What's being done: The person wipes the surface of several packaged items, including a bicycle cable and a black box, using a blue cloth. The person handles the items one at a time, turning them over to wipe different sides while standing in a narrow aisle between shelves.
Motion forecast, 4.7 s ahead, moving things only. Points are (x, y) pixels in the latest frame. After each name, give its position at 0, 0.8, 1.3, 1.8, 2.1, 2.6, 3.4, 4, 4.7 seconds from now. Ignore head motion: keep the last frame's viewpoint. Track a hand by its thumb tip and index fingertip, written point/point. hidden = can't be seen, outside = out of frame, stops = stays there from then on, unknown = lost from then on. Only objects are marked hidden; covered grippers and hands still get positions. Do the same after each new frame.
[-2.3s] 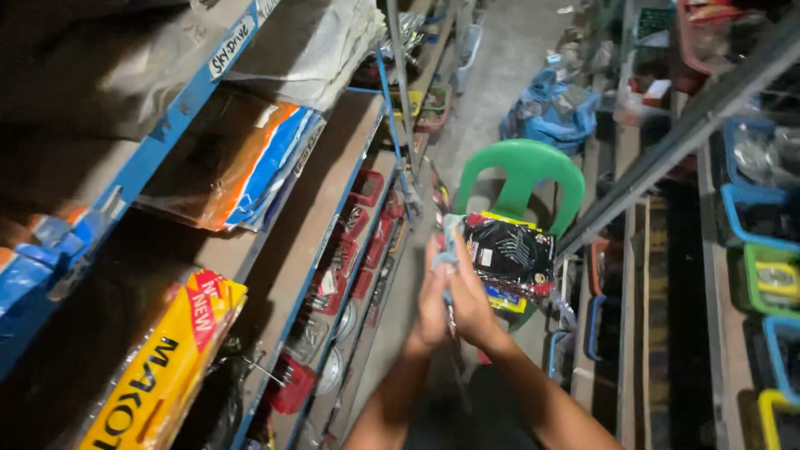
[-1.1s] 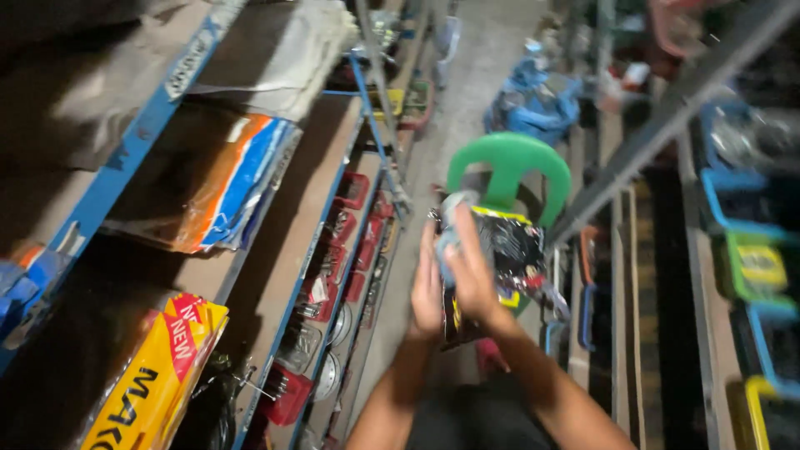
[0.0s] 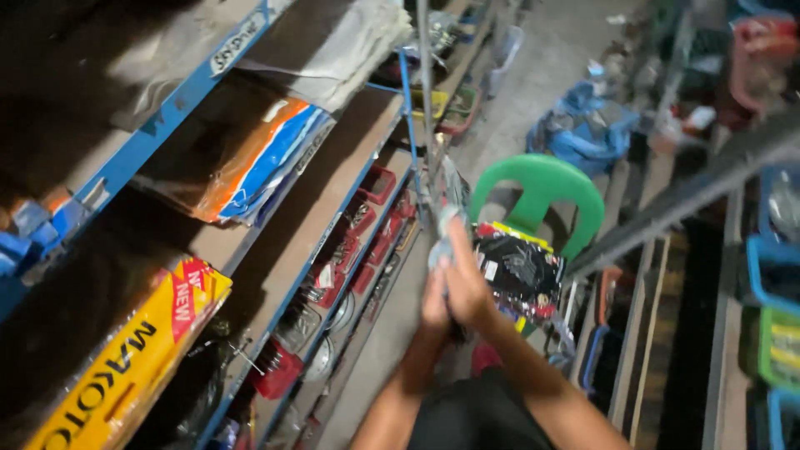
blue cloth: (442, 244) (375, 339) (433, 278) (445, 263) (467, 234) (413, 306) (457, 314) (506, 241) (443, 265)
cable in black and pale blue plastic package: (450, 256) (408, 328) (453, 310) (474, 275) (470, 270) (440, 290) (421, 383) (488, 309) (458, 273)
left hand: (440, 270)/(445, 262) (352, 320)/(376, 297) (408, 308)/(430, 274) (417, 253)/(448, 234) (441, 274)/(459, 236) (391, 287)/(406, 278) (386, 383)/(418, 344) (481, 310)/(489, 264) (414, 268)/(430, 229)
right hand: (447, 260)/(448, 223) (379, 348)/(383, 301) (416, 310)/(428, 271) (454, 277)/(449, 241) (470, 235)/(477, 198) (405, 328)/(406, 275) (450, 325)/(472, 301) (499, 261)/(499, 234) (446, 284)/(454, 242)

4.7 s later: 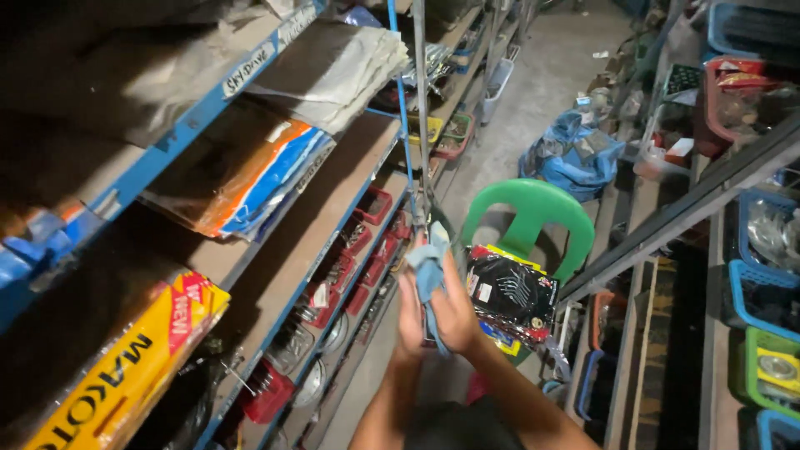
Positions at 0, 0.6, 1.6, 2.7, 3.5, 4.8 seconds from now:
blue cloth: (428, 273) (345, 337) (451, 253) (440, 247) (414, 340) (516, 230)
cable in black and pale blue plastic package: (441, 278) (387, 353) (454, 275) (439, 276) (372, 351) (511, 255)
left hand: (399, 272)/(415, 236) (317, 340)/(350, 312) (436, 268)/(454, 265) (414, 287)/(429, 260) (337, 363)/(371, 318) (506, 290)/(503, 242)
right hand: (430, 291)/(438, 251) (357, 360)/(359, 316) (445, 275)/(455, 240) (441, 265)/(436, 236) (395, 369)/(394, 353) (515, 253)/(517, 224)

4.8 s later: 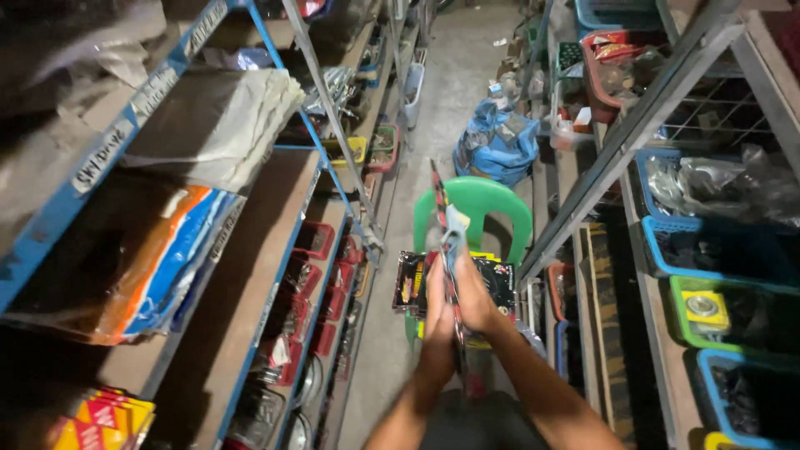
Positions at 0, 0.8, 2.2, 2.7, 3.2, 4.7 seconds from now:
blue cloth: (452, 238) (303, 429) (438, 241) (405, 266) (329, 353) (544, 248)
cable in black and pale blue plastic package: (450, 269) (356, 358) (431, 287) (422, 298) (362, 372) (443, 239)
left hand: (454, 308)/(441, 256) (303, 390)/(332, 363) (405, 286)/(414, 245) (380, 300)/(392, 266) (298, 404)/(318, 363) (396, 302)/(404, 284)
right hand: (458, 262)/(452, 232) outside/(301, 396) (435, 267)/(435, 228) (405, 290)/(407, 246) (332, 385)/(330, 346) (531, 243)/(514, 236)

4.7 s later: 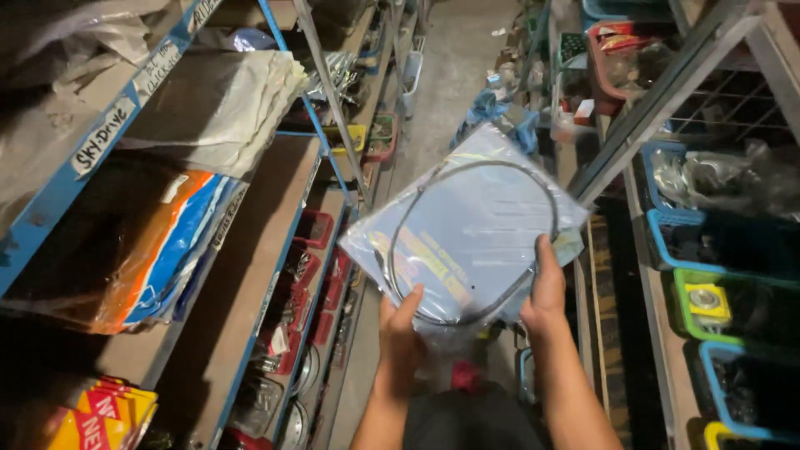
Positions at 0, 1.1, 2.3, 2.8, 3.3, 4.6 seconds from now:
blue cloth: (562, 250) (381, 364) (487, 312) (501, 302) (371, 387) (467, 276)
cable in black and pale blue plastic package: (462, 235) (384, 340) (470, 337) (481, 362) (400, 416) (466, 332)
left hand: (415, 295)/(422, 277) (363, 416)/(366, 361) (478, 401)/(466, 321) (432, 394)/(427, 359) (335, 411)/(350, 412) (458, 318)/(454, 297)
right hand: (551, 245)/(532, 237) (386, 367)/(378, 320) (471, 343)/(458, 292) (479, 303)/(480, 295) (337, 413)/(366, 386) (455, 293)/(497, 289)

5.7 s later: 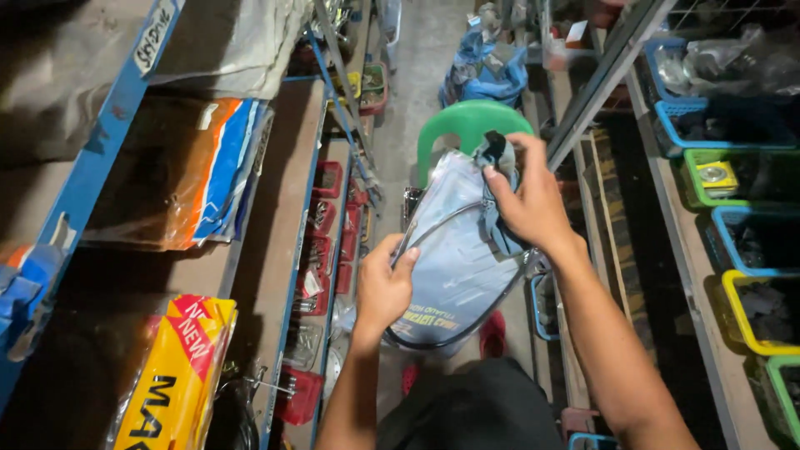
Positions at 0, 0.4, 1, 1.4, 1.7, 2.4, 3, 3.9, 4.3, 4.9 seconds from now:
blue cloth: (499, 188) (537, 167) (581, 148) (556, 147) (493, 195) (478, 222) (540, 161) (556, 162) (478, 217) (439, 268)
cable in black and pale blue plastic package: (456, 254) (487, 218) (542, 180) (511, 180) (462, 249) (433, 279) (494, 217) (507, 174) (460, 257) (412, 290)
left hand: (413, 254)/(417, 246) (441, 222)/(445, 215) (512, 156)/(515, 166) (467, 161)/(476, 168) (436, 215)/(433, 221) (393, 232)/(402, 231) (443, 174)/(448, 173) (442, 148)/(402, 134) (463, 193)/(447, 206) (408, 259)/(409, 265)
right hand: (488, 172)/(506, 145) (543, 139)/(534, 140) (564, 105)/(580, 122) (533, 113)/(549, 126) (486, 179)/(506, 192) (469, 198)/(485, 209) (541, 133)/(549, 153) (564, 108)/(561, 141) (475, 194)/(482, 200) (430, 272)/(439, 265)

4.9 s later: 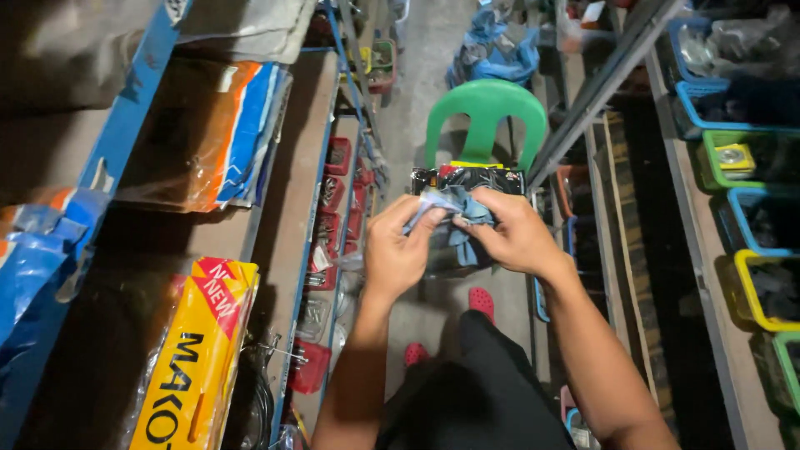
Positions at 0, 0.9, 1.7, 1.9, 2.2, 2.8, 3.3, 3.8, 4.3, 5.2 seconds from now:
blue cloth: (468, 222) (542, 108) (506, 179) (517, 204) (477, 254) (512, 233) (585, 139) (577, 116) (535, 173) (534, 179)
cable in black and pale blue plastic package: (444, 240) (508, 144) (506, 200) (457, 225) (455, 271) (459, 250) (474, 178) (520, 145) (483, 205) (498, 214)
left hand: (444, 208)/(445, 214) (487, 109)/(489, 112) (469, 157)/(470, 156) (402, 190)/(402, 190) (406, 232)/(407, 235) (441, 204)/(433, 184) (481, 155)/(470, 149) (502, 121)/(492, 119) (473, 147)/(476, 153) (489, 158)/(494, 166)
right hand: (459, 226)/(469, 219) (530, 117)/(553, 103) (525, 181)/(498, 151) (532, 208)/(514, 184) (494, 260)/(486, 239) (503, 240)/(524, 230) (583, 124)/(598, 136) (563, 109)/(560, 100) (521, 174)/(542, 169) (521, 183)/(549, 177)

